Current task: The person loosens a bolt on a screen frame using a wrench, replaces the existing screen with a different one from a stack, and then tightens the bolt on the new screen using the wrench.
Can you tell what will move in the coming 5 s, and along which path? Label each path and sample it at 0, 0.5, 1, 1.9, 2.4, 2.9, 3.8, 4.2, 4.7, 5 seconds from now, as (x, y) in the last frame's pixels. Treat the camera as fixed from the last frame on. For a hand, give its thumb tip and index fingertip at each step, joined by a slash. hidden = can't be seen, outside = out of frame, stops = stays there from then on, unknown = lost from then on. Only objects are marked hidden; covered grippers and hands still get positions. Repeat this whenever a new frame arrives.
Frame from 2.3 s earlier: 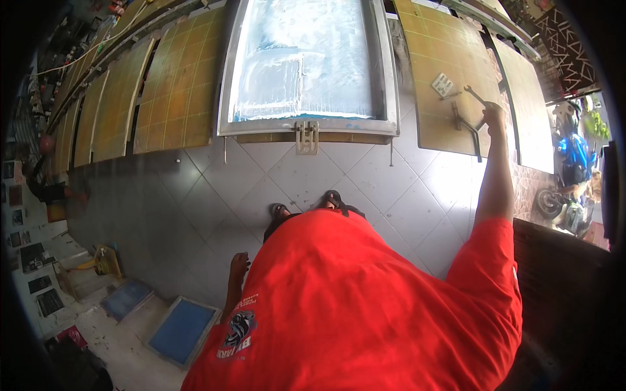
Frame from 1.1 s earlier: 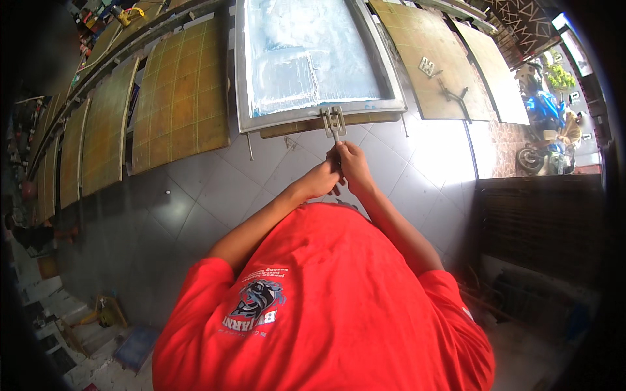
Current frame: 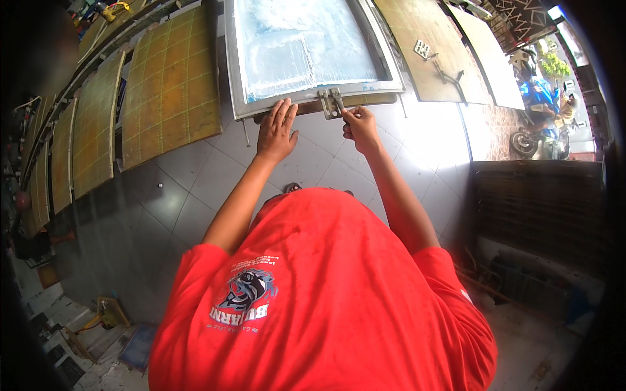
dark open-end wrench: (340, 106) (348, 90) (338, 108) (316, 117) (317, 114) (342, 100) (308, 94) (309, 96) (316, 94) (319, 87)
right hand: (343, 109)/(348, 117) (356, 87)/(356, 85) (342, 116)/(337, 114) (317, 119)/(307, 120) (316, 118)/(307, 121) (350, 101)/(354, 108) (324, 100)/(328, 101) (324, 102)/(326, 99) (329, 102)/(330, 96) (323, 89)/(323, 73)

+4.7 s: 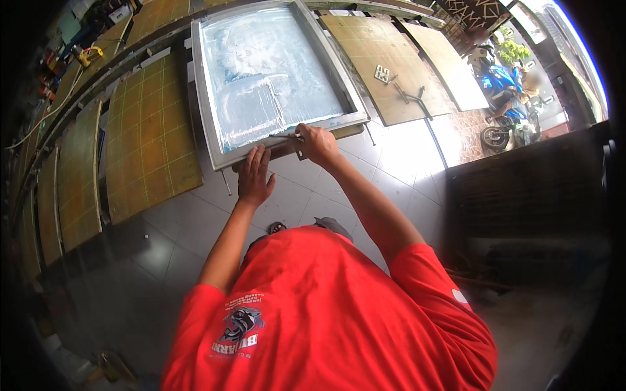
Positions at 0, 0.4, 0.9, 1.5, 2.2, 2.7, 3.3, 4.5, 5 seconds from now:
dark open-end wrench: (286, 136) (287, 130) (293, 129) (300, 128) (309, 129) (309, 149) (307, 126) (298, 130) (393, 150)
left hand: (274, 175)/(268, 150) (272, 175)/(266, 151) (273, 173)/(264, 152) (291, 141)/(288, 138) (292, 145)/(288, 137) (293, 145)/(289, 137) (293, 144)/(290, 137) (289, 143)/(287, 139) (294, 142)/(287, 140)
right hand: (299, 142)/(299, 136) (292, 132)/(290, 116) unknown

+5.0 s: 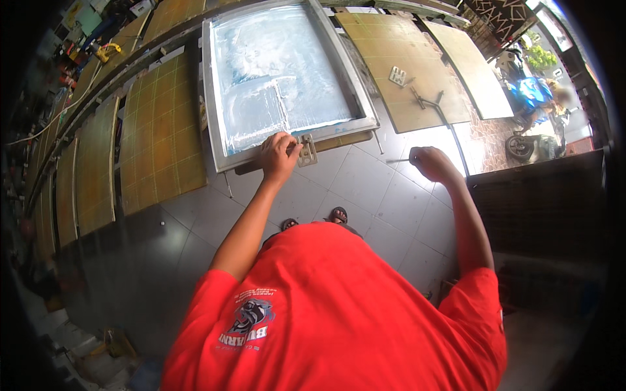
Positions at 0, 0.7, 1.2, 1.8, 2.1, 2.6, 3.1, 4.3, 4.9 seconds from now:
dark open-end wrench: (403, 160) (305, 129) (304, 133) (305, 134) (303, 135) (305, 134) (308, 134) (341, 128) (389, 133)
slotted metal bracket: (307, 152) (307, 152) (307, 152) (306, 152) (305, 152) (305, 152) (304, 151) (309, 148) (348, 137)
left hand: (300, 146)/(293, 144) (300, 146)/(295, 141) (301, 147)/(296, 140) (308, 166)/(297, 138) (309, 166)/(298, 138) (308, 166)/(297, 138) (308, 166)/(294, 135) (314, 164)/(295, 135) (350, 155)/(342, 122)
right hand: (410, 160)/(413, 161) (311, 141)/(317, 137) (312, 141)/(313, 136) (311, 143)/(314, 135) (309, 143)/(314, 137) (311, 143)/(313, 135) (313, 143)/(314, 134) (336, 138)/(337, 132) (385, 142)/(381, 143)

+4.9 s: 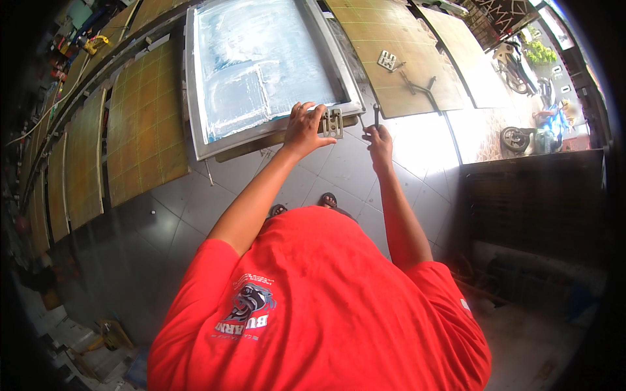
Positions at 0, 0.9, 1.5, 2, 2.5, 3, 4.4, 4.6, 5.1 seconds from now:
dark open-end wrench: (377, 119) (372, 114) (369, 104) (369, 104) (371, 102) (387, 89) (220, 153) (218, 153) (208, 157)
slotted metal bracket: (332, 123) (357, 113) (356, 113) (358, 113) (363, 110) (378, 93) (379, 58) stops
left hand: (334, 141)/(326, 107) (357, 130)/(345, 101) (354, 129)/(346, 99) (355, 131)/(345, 97) (356, 130)/(345, 98) (355, 125)/(346, 102) (209, 182)/(195, 171) (206, 180)/(193, 166) (213, 166)/(203, 150)
right hand: (373, 128)/(368, 129) (361, 127)/(368, 128) (363, 115)/(364, 118) (363, 112)/(361, 113) (367, 110)/(363, 113) (382, 93)/(380, 99) (237, 148)/(235, 149) (233, 147)/(232, 147) (215, 152)/(215, 151)

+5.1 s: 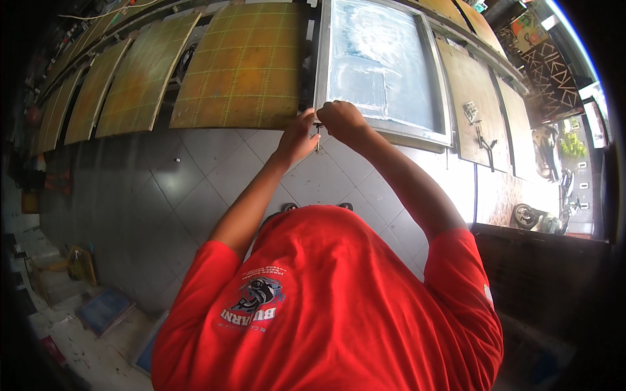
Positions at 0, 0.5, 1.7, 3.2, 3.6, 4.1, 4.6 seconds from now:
dark open-end wrench: (321, 124) (327, 124) (335, 116) (292, 138) (257, 173) (221, 249) (237, 223)
left hand: (320, 135)/(319, 115) (319, 136)/(316, 116) (337, 112)/(343, 110) (303, 133)/(294, 147) (267, 171)/(261, 183) (228, 246)/(225, 251) (240, 221)/(237, 227)
right hand: (331, 123)/(331, 122) (342, 125)/(342, 122) (336, 115)/(335, 108) (437, 137)/(441, 136) (317, 145)/(306, 150) (316, 141)/(310, 147) (313, 143)/(311, 146)

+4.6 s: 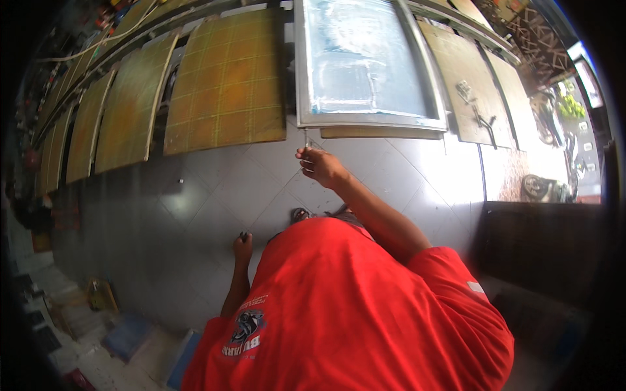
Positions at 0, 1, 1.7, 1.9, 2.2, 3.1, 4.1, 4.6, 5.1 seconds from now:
dark open-end wrench: (245, 237) (237, 245) (280, 205) (384, 180) (441, 166) (447, 137) (449, 136) (452, 137) (483, 114)
aluminium screen-printing frame with pale blue mesh: (365, 56) (365, 56) (365, 56) (365, 56) (365, 56) (346, 58) (347, 61) (353, 62) (352, 64)
left hand: (248, 234)/(246, 241) (242, 244)/(240, 250) (285, 208)/(282, 196) (372, 187)/(377, 167) (435, 171)/(440, 145) (278, 109)/(275, 113) (278, 105)/(276, 113) (291, 97)/(278, 110) (291, 102)/(280, 115)
right hand: (305, 149)/(303, 152) (307, 147)/(301, 156) (342, 191)/(339, 181) (383, 184)/(376, 181) (451, 166)/(447, 168) (460, 137)/(458, 139) (472, 126)/(462, 125) (473, 128)/(470, 130) (477, 116)/(468, 126)

